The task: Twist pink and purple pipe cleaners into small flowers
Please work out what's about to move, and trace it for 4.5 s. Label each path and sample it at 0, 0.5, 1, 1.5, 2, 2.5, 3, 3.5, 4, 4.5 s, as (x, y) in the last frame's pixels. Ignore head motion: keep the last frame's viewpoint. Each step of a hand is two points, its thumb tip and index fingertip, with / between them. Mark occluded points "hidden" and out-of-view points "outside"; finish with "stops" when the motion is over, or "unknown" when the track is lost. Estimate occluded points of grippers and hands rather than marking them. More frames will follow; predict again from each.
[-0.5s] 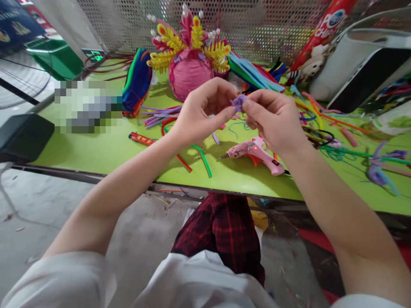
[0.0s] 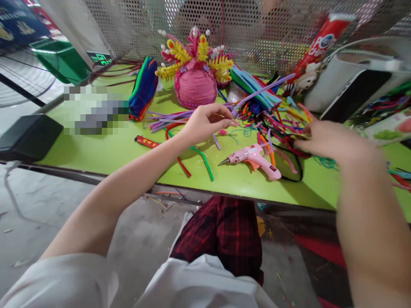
purple pipe cleaner flower: (234, 112) (231, 109) (222, 101) (226, 105) (229, 110) (229, 110) (230, 109) (233, 108) (231, 109) (230, 111)
red-handled scissors: hidden hidden (257, 119) (252, 124) (245, 128) (245, 126) (245, 124) (247, 121) stops
left hand: (233, 124)/(232, 121) (232, 118)/(224, 107) (219, 102)/(212, 94) (223, 107)/(218, 98) (229, 113)/(224, 102) (226, 114)/(225, 105) (226, 114)/(225, 106) (231, 115)/(231, 108) (228, 114)/(229, 107) (229, 119)/(228, 110)

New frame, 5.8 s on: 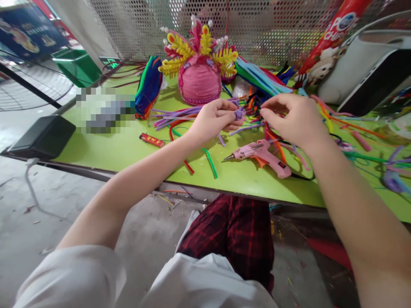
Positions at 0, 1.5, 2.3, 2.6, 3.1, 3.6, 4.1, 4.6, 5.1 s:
purple pipe cleaner flower: (240, 114) (244, 112) (245, 122) (244, 116) (246, 121) stops
left hand: (235, 116)/(236, 111) (248, 115)/(242, 115) (245, 120)/(241, 121) (245, 116)/(239, 118) (250, 119)/(243, 120) (250, 123)/(245, 120) (243, 129)/(244, 130) (244, 127)/(242, 127) (246, 129)/(240, 130)
right hand: (263, 115)/(262, 110) (264, 108)/(255, 106) (246, 122)/(246, 127) (248, 119)/(247, 119) (248, 122)/(251, 122) (246, 123)/(249, 122) (244, 127)/(248, 131) (245, 126)/(245, 124) (246, 125)/(248, 128)

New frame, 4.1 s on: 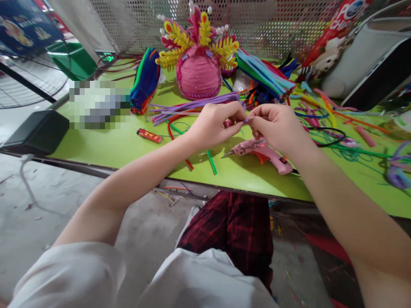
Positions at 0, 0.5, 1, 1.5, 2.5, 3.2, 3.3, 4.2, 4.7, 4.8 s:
purple pipe cleaner flower: (247, 120) (245, 118) (247, 118) (247, 107) (245, 124) (248, 109) (249, 109) (247, 111) (246, 113) (245, 115)
left hand: (243, 123)/(245, 124) (245, 121)/(242, 121) (247, 123)/(241, 124) (246, 111)/(242, 111) (242, 124)/(244, 126) (246, 107)/(242, 112) (240, 100)/(242, 108) (241, 104)/(238, 116) (242, 114)/(238, 121) (244, 117)/(243, 119)
right hand: (244, 121)/(249, 125) (245, 120)/(245, 118) (247, 119)/(249, 122) (246, 112)/(250, 112) (239, 121)/(246, 127) (247, 109)/(248, 118) (248, 110)/(249, 118) (249, 114)/(255, 125) (247, 119)/(252, 126) (247, 119)/(253, 127)

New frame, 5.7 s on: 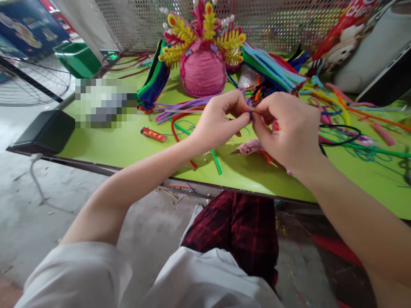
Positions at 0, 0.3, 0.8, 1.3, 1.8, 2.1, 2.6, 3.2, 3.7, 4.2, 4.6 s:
purple pipe cleaner flower: (251, 112) (253, 109) (249, 115) (250, 108) (250, 111) (249, 116) (249, 114) (252, 109) (257, 118) stops
translucent glue stick: hidden hidden hidden hidden hidden hidden hidden hidden (198, 89) (219, 75) (252, 83)
long purple pipe cleaner: hidden hidden hidden hidden hidden hidden hidden hidden hidden (249, 60) (222, 124)
left hand: (244, 117)/(242, 117) (248, 114)/(248, 111) (243, 120)/(247, 118) (247, 114)/(245, 113) (243, 118)/(248, 115) (242, 121)/(247, 118) (242, 120)/(248, 115) (235, 109)/(235, 107) (194, 100)/(192, 98) (211, 89)/(210, 93) (242, 109)/(239, 119)
right hand: (255, 114)/(257, 121) (254, 112)/(257, 111) (250, 121)/(250, 118) (248, 109)/(253, 112) (250, 118)/(253, 117) (250, 122)/(255, 126) (251, 120)/(253, 119) (255, 115)/(258, 111) (266, 116)/(259, 108) (281, 96)/(273, 91) (251, 118)/(246, 100)

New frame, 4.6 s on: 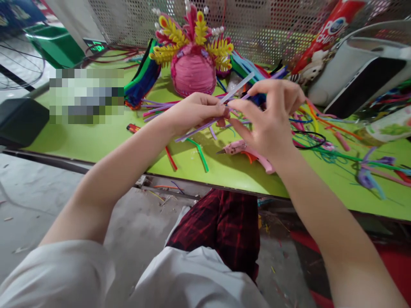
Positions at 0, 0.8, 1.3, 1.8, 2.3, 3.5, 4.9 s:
translucent glue stick: (236, 89) (188, 143) (221, 145) (265, 146) (250, 102) (265, 106) (245, 100)
long purple pipe cleaner: (209, 125) (245, 112) (232, 126) (236, 127) (231, 110) (237, 109) (231, 106)
left hand: (228, 112)/(225, 121) (235, 119)/(227, 131) (227, 140)/(226, 146) (233, 145)/(230, 149) (227, 110)/(219, 116) (235, 114)/(227, 117) (227, 109)/(213, 117)
right hand: (235, 120)/(231, 104) (238, 130)/(223, 127) (239, 127)/(231, 130) (240, 126)/(236, 126) (236, 124)/(232, 122) (240, 121)/(245, 123) (238, 122)/(235, 123)

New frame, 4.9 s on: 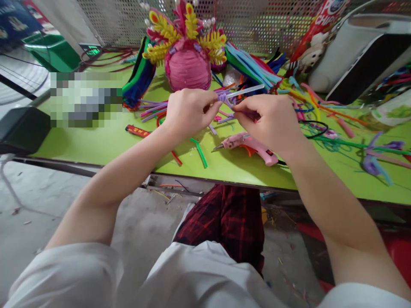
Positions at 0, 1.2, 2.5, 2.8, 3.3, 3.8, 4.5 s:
translucent glue stick: (240, 92) (249, 86) (255, 62) (257, 59) (241, 76) (234, 97) (235, 91)
long purple pipe cleaner: (225, 99) (229, 95) (233, 86) (235, 87) (233, 97) (231, 109) (230, 115)
left hand: (222, 103)/(209, 112) (225, 100)/(215, 112) (232, 91)/(228, 108) (235, 94)/(229, 112) (227, 113)/(235, 88) (223, 120)/(235, 107) (226, 121)/(234, 117)
right hand: (234, 116)/(231, 116) (239, 110)/(236, 108) (227, 94)/(234, 97) (233, 98)/(233, 108) (230, 88)/(243, 110) (226, 108)/(238, 123) (226, 113)/(240, 123)

